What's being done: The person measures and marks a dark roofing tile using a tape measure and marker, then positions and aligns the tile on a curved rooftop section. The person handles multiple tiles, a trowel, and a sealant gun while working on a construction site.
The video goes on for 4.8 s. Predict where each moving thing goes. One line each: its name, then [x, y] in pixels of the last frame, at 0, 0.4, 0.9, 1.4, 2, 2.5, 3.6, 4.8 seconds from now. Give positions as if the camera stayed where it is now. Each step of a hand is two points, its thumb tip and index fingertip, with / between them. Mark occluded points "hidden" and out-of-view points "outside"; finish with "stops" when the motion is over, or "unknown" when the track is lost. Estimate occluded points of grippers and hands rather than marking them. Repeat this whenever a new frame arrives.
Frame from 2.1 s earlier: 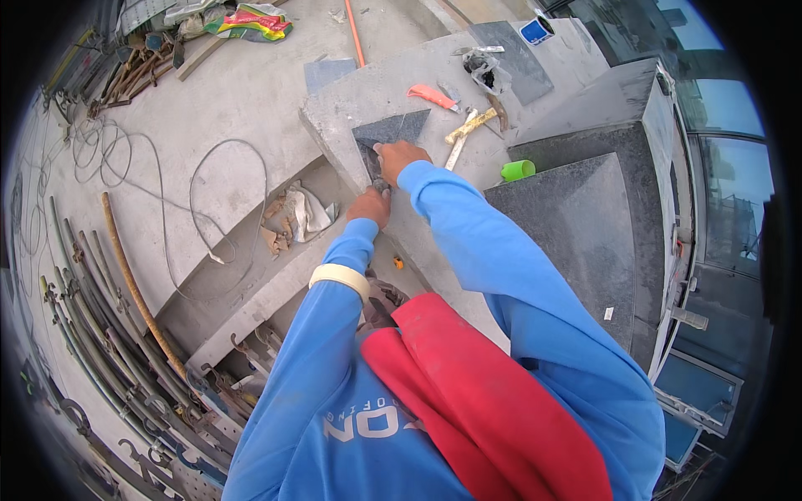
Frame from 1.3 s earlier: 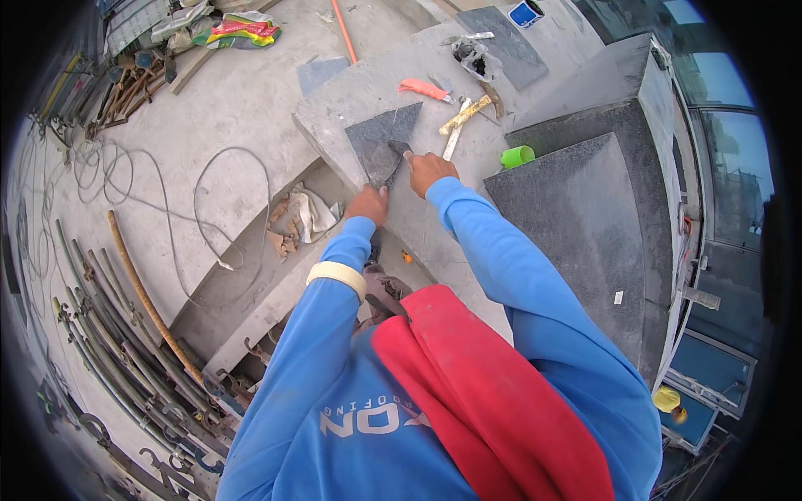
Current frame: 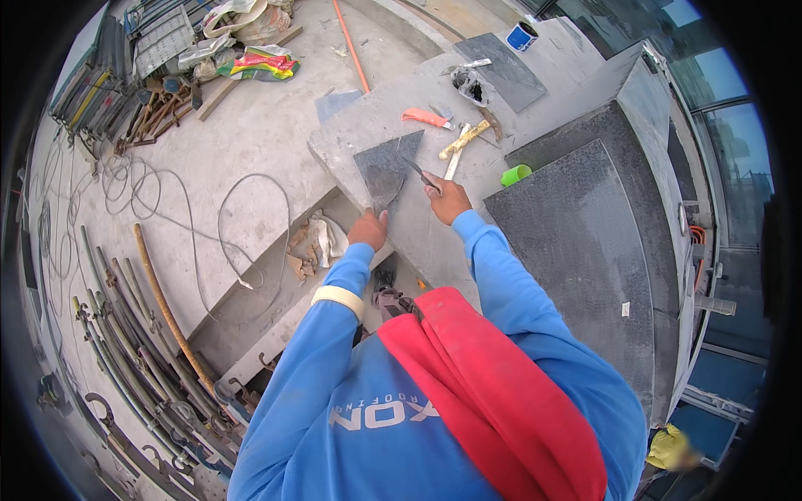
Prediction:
wide putty knife with worn grey handle: [422, 177] [387, 230] [395, 214] [437, 205] [392, 220] [395, 220] [384, 217] [374, 219]
putty knife with dark blade: [382, 197] [366, 214] [373, 205] [354, 198] [377, 204] [383, 206] [374, 202] [373, 201]
left hand: [385, 213]/[371, 217] [381, 219]/[391, 229] [395, 222]/[398, 230] [369, 210]/[378, 219] [383, 207]/[386, 230] [387, 206]/[386, 221] [375, 204]/[376, 220] [378, 201]/[372, 204]
right hand: [428, 188]/[425, 172] [389, 239]/[386, 226] [406, 226]/[405, 208] [435, 211]/[434, 203] [392, 217]/[380, 198] [395, 215]/[386, 200] [389, 217]/[382, 201] [377, 204]/[378, 199]

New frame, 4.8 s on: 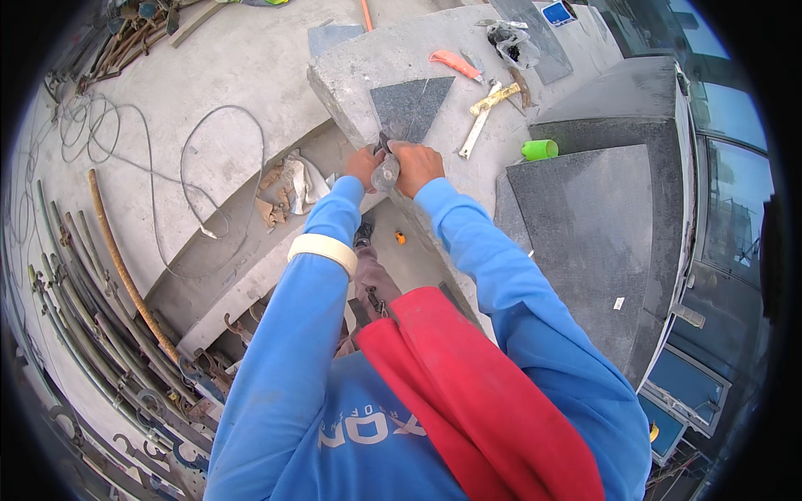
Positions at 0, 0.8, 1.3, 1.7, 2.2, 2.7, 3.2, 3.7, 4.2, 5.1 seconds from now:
wide putty knife with worn grey handle: [386, 169] [381, 158] [381, 117] [381, 174] [382, 160] [383, 131] [432, 162] [393, 175] [390, 181] [388, 147]
putty knife with dark blade: [378, 147] [376, 141] [378, 140] [376, 147] [378, 141] [370, 146] [384, 135] [381, 153] [382, 153] [382, 129]
left hand: [387, 148]/[376, 150] [385, 158]/[380, 160] [382, 155]/[376, 158] [384, 147]/[376, 146] [386, 152]/[379, 162] [381, 151]/[378, 163] [384, 158]/[367, 151] [386, 168]/[370, 159] [385, 162]/[369, 152] [378, 154]/[367, 146]
right hand: [393, 153]/[394, 146] [388, 148]/[387, 139] [396, 144]/[399, 138] [394, 151]/[392, 136] [398, 156]/[395, 142] [394, 147]/[395, 130] [432, 165]/[428, 142] [400, 170]/[394, 151] [400, 168]/[397, 153] [404, 149]/[403, 134]

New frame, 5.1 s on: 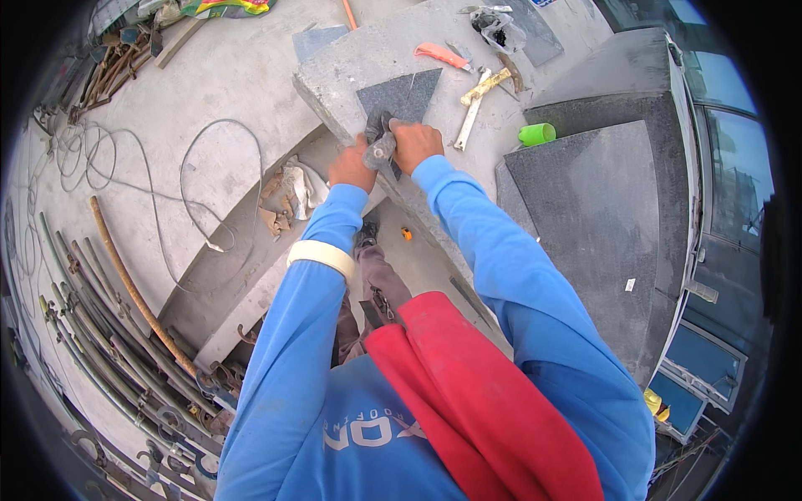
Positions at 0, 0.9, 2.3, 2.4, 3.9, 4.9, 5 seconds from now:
wide putty knife with worn grey handle: [381, 147] [365, 135] [362, 141] [363, 151] [375, 136] [436, 152] [433, 169]
putty knife with dark blade: [373, 129] [363, 113] [365, 118] [363, 128] [365, 117] [357, 149] [361, 151]
left hand: [372, 155]/[360, 147] [370, 159]/[360, 146] [369, 165]/[359, 159] [369, 160]/[363, 152] [366, 142]/[355, 129] [373, 149]/[366, 152] [376, 152]/[375, 155]
right hand: [398, 147]/[395, 133] [383, 135]/[376, 122] [383, 141]/[379, 129] [382, 141]/[379, 131] [390, 124]/[385, 112] [424, 127]/[411, 105] [422, 140]/[408, 116]

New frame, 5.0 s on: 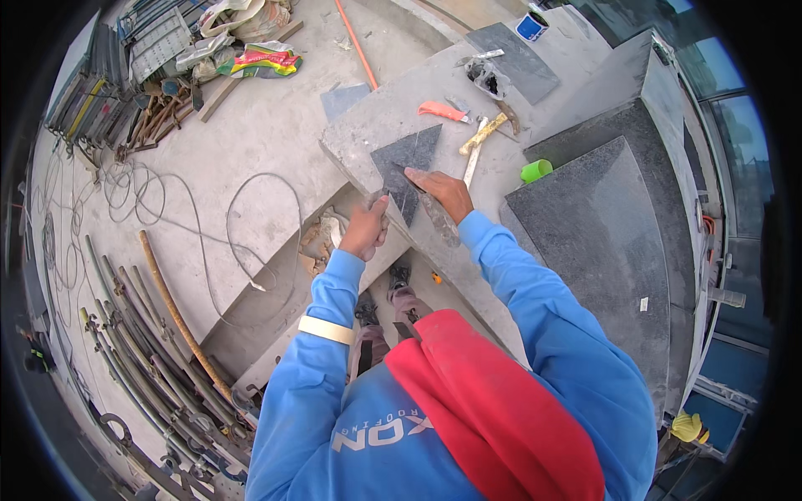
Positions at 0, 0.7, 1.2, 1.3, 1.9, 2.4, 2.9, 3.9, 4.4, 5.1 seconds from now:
wide putty knife with worn grey handle: [434, 210] [405, 276] [437, 197] [458, 169] [419, 143] [440, 152] [481, 299] [532, 387] [548, 418] [535, 325]
putty knife with dark blade: [375, 199] [360, 206] [346, 222] [341, 239] [341, 323] [320, 293] [358, 282] [465, 381] [501, 411] [536, 322]
left hand: [386, 200]/[387, 202] [363, 247]/[353, 225] [351, 271]/[338, 246] [350, 279]/[338, 256] [350, 327]/[338, 315] [330, 299]/[320, 296] [371, 311]/[367, 321] [433, 336]/[425, 344] [530, 418]/[530, 408] [317, 352]/[314, 353]
right hand: [423, 186]/[409, 167] [399, 246]/[380, 222] [424, 205]/[423, 185] [433, 180]/[434, 168] [396, 150]/[407, 150] [419, 159]/[425, 160] [469, 300]/[476, 288] [515, 397]/[517, 392] [533, 421]/[531, 415] [561, 331]/[578, 322]

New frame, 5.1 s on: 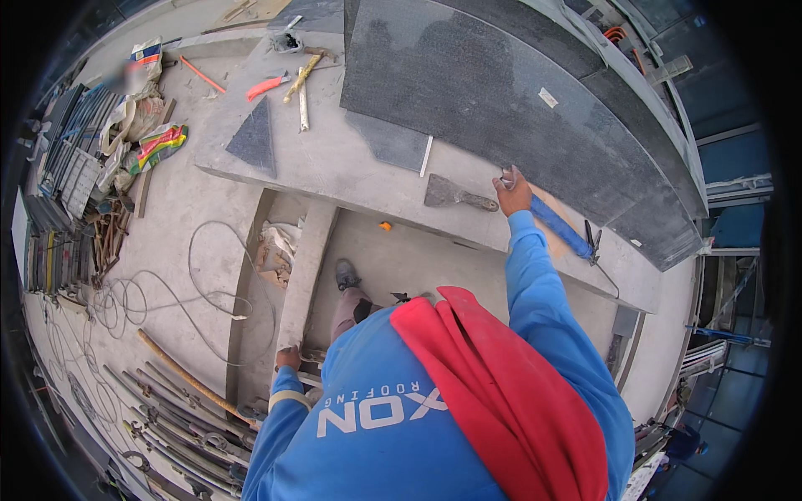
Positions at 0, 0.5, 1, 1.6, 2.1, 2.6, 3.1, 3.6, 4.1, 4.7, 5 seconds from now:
large dark stone tile with white sticker: [495, 106] [495, 106] [495, 106] [495, 106] [495, 106] [495, 106] [495, 106] [495, 106] [474, 115] [471, 103] [468, 96]
left hand: [296, 343]/[298, 347] [285, 279]/[283, 281] [339, 345]/[337, 348] [337, 342]/[339, 343] [321, 365]/[319, 369] [264, 271]/[266, 274] [337, 299]/[333, 304] [330, 105]/[325, 110] outside/[343, 6] [358, 13]/[356, 28] [346, 67]/[343, 79]
right hand: [492, 187]/[506, 169] [470, 265]/[470, 266] [431, 208]/[427, 202] [327, 246]/[337, 240] [362, 230]/[355, 213] [417, 246]/[419, 232] [541, 185]/[547, 177] [591, 111]/[603, 104] [588, 118]/[602, 112] [594, 122]/[607, 115] [594, 123]/[607, 115]

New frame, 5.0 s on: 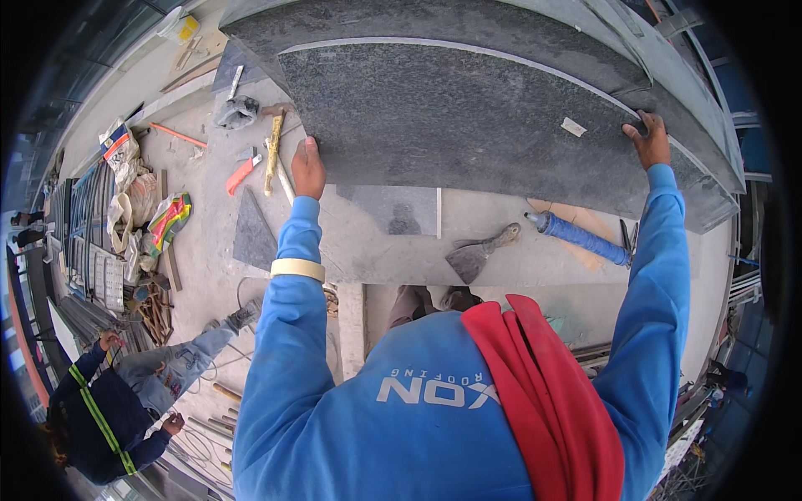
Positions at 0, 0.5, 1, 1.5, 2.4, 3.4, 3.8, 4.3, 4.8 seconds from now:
large dark stone tile with white sticker: [470, 123] [491, 135] stops
left hand: [312, 140]/[316, 149] [396, 292]/[386, 295] [408, 411]/[400, 407] [400, 411]/[397, 408] [367, 391]/[368, 388] [239, 172]/[227, 139] outside outside outside
right hand: [627, 125]/[640, 109] [624, 125]/[639, 112] [547, 293]/[553, 295] [485, 327]/[482, 321] [428, 317]/[428, 311] [524, 81]/[518, 58] outside outside outside

